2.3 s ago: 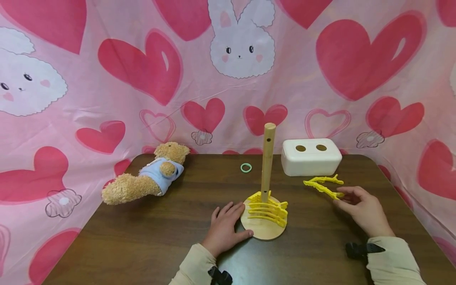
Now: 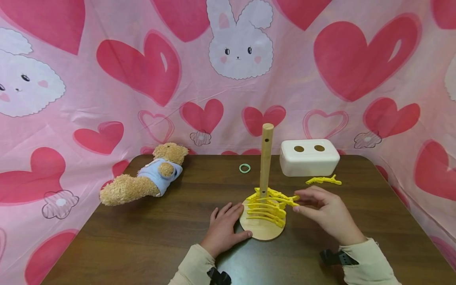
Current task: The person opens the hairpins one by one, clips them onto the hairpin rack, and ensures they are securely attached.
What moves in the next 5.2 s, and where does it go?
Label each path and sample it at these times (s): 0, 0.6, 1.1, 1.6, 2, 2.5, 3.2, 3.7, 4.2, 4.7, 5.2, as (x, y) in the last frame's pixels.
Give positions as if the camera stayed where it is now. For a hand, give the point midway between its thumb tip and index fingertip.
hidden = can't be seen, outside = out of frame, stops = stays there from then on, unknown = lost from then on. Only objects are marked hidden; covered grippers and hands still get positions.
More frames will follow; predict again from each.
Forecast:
yellow hair clip: (324, 180) (324, 180) (324, 180) (324, 180) (324, 180) (324, 180) (321, 180) (322, 180) (319, 183) (309, 186) (302, 191)
right hand: (295, 202) (291, 202) (286, 204) (284, 204) (291, 201) (313, 187) (330, 178) (337, 184) (332, 189) (327, 197) (323, 204)

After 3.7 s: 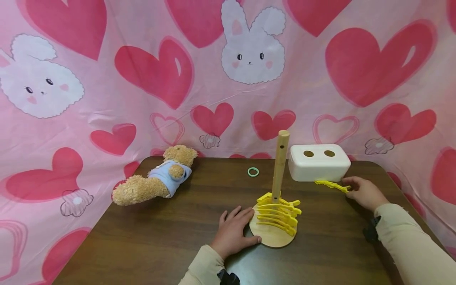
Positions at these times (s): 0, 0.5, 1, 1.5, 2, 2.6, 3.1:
yellow hair clip: (333, 185) (329, 188) (320, 191) (313, 195) (302, 199) (293, 201) hidden
right hand: (348, 190) (343, 194) (338, 203) (334, 209) (327, 214) (314, 215) unknown

